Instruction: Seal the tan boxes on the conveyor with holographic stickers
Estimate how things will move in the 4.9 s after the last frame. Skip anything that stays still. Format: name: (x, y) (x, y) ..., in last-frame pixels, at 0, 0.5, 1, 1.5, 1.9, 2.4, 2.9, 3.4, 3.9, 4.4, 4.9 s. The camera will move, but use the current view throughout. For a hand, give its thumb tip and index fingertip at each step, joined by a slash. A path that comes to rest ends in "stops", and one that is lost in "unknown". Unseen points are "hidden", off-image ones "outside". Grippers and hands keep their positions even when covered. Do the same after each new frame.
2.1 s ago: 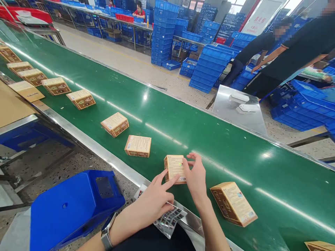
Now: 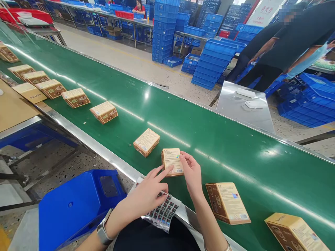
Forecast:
holographic sticker sheet: (161, 208) (168, 212) (166, 205) (163, 207) (167, 209) (174, 215) (182, 220) (181, 209) (163, 183) (166, 199) (168, 211)
tan printed box: (172, 162) (183, 168) (287, 233) stops
tan printed box: (147, 142) (147, 142) (147, 142) (147, 142) (177, 161) (186, 165) (200, 172) (314, 248) stops
tan printed box: (104, 112) (104, 112) (104, 112) (104, 112) (104, 112) (104, 112) (104, 112) (104, 112) (157, 142) (168, 151) (175, 155)
left hand: (163, 194)/(165, 198) (172, 197)/(172, 202) (165, 188)/(163, 195) (162, 196)/(160, 199) (167, 194)/(166, 197) (175, 203)/(173, 205) (184, 208)/(181, 209) (180, 190)/(178, 195) (158, 165)/(157, 169) (166, 179)/(166, 182) (172, 193)/(169, 197)
right hand: (182, 155)/(179, 157) (192, 156)/(195, 154) (178, 191)/(173, 181) (187, 164)/(187, 156) (187, 154)/(184, 154) (193, 161)/(190, 160) (207, 161)/(209, 158) (196, 192)/(188, 187) (196, 179)/(194, 180) (177, 144)/(175, 147) (182, 149)/(181, 152)

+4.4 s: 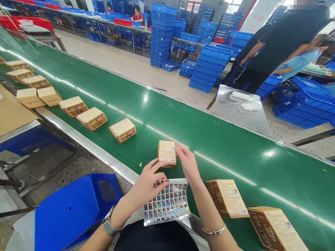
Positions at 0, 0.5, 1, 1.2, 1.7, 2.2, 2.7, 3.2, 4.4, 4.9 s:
holographic sticker sheet: (166, 202) (168, 215) (179, 213) (179, 215) (172, 209) (161, 180) (161, 214) (164, 221) (172, 207) (158, 211)
tan printed box: (167, 153) (174, 156) (275, 224) stops
tan printed box: (122, 130) (122, 130) (122, 130) (122, 130) (122, 130) (158, 148) (167, 158) (173, 163) (287, 236) (287, 236)
tan printed box: (92, 119) (92, 119) (92, 119) (92, 119) (92, 119) (92, 119) (92, 119) (92, 119) (92, 119) (159, 161)
left hand: (166, 181)/(166, 184) (172, 196)/(169, 200) (179, 198)/(177, 200) (179, 193)/(177, 194) (174, 186)/(173, 192) (155, 165)/(155, 169) (161, 192)/(162, 196) (166, 203)/(166, 209) (174, 189)/(171, 196) (155, 189)/(154, 194)
right hand: (176, 147)/(174, 149) (181, 151)/(180, 155) (197, 154)/(199, 152) (187, 192)/(182, 186) (189, 193)/(181, 186) (195, 173)/(193, 172) (175, 151)/(174, 154) (180, 157)/(181, 160) (184, 188)/(179, 187) (180, 155)/(177, 153)

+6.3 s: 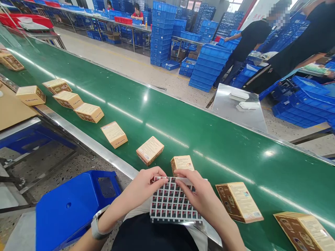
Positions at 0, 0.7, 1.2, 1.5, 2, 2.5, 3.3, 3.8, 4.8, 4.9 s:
holographic sticker sheet: (174, 202) (159, 206) (160, 215) (161, 218) (171, 206) (160, 200) (156, 205) (167, 212) (176, 210) (172, 208)
tan printed box: (150, 150) (160, 155) (169, 160) (174, 163) (268, 216) stops
tan printed box: (114, 135) (114, 135) (114, 135) (114, 135) (114, 135) (114, 135) (166, 165) (178, 170) (200, 175) (200, 175)
left hand: (168, 179)/(168, 184) (157, 180)/(155, 185) (165, 193)/(165, 198) (170, 198)/(169, 204) (169, 179)/(167, 183) (158, 171)/(154, 180) (157, 189)/(154, 195) (171, 204)/(166, 210) (175, 180)/(170, 192) (173, 179)/(167, 192)
right hand: (179, 183)/(173, 176) (176, 154)/(177, 148) (179, 156)/(177, 158) (182, 156)/(188, 155) (178, 182)/(173, 176) (182, 179)/(179, 179) (185, 151)/(183, 151) (189, 166)/(187, 170) (180, 183)/(177, 180) (181, 184)/(175, 182)

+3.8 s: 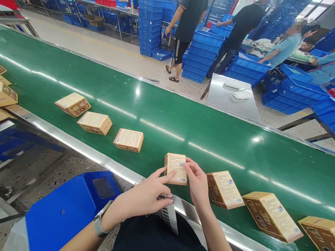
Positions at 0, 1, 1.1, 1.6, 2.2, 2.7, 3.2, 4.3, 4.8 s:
holographic sticker sheet: (166, 213) (176, 212) (172, 210) (147, 188) (156, 203) (162, 208) (172, 205) (151, 193) (160, 204)
tan printed box: (176, 169) outside stops
tan printed box: (128, 139) (128, 139) (128, 139) (161, 156) (170, 159) (178, 163) (264, 205) stops
tan printed box: (95, 123) (95, 123) (95, 123) (95, 123) (95, 123) (95, 123) (95, 123) (171, 158) (179, 163)
left hand: (170, 204)/(165, 211) (173, 181)/(168, 193) (171, 179)/(166, 193) (149, 157)/(150, 163) (167, 184)/(164, 193) (178, 190)/(173, 199) (170, 176)/(162, 187) (159, 174)/(159, 175) (167, 190)/(168, 195)
right hand: (186, 163)/(184, 166) (179, 183)/(175, 180) (179, 183)/(174, 182) (175, 158)/(180, 147) (178, 148)/(175, 152) (183, 153)/(185, 153) (176, 175)/(172, 171) (185, 156)/(191, 146) (186, 154)/(184, 157)

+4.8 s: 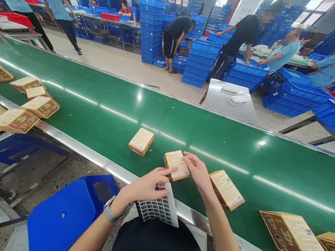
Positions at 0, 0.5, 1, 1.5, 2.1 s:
holographic sticker sheet: (158, 206) (165, 210) (169, 199) (172, 211) (172, 210)
tan printed box: (176, 165) (186, 170) (196, 169) stops
left hand: (165, 192)/(165, 197) (175, 198)/(174, 202) (156, 167)/(155, 166) (185, 190)/(184, 192) (183, 188)/(183, 193)
right hand: (184, 156)/(183, 160) (191, 159)/(197, 156) (194, 191)/(191, 180) (197, 194)/(192, 194) (198, 190)/(193, 192)

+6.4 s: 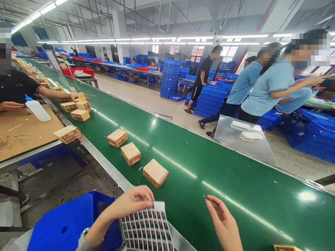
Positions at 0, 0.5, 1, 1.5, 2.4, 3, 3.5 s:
holographic sticker sheet: (147, 229) (168, 235) (190, 207) outside outside (186, 245) (168, 236)
tan printed box: (155, 173) (183, 187) (218, 196) (218, 202) (234, 215) (268, 228) (268, 228)
left hand: (153, 206)/(151, 209) (174, 215)/(174, 217) (201, 191)/(198, 192) (201, 243)/(199, 245) outside (201, 229)/(198, 228) (179, 222)/(173, 222)
right hand: (208, 202)/(207, 197) (200, 193)/(206, 185) (220, 214)/(236, 211) (229, 214)/(228, 204) (239, 209)/(243, 209) (212, 230)/(205, 223) (218, 215)/(216, 214)

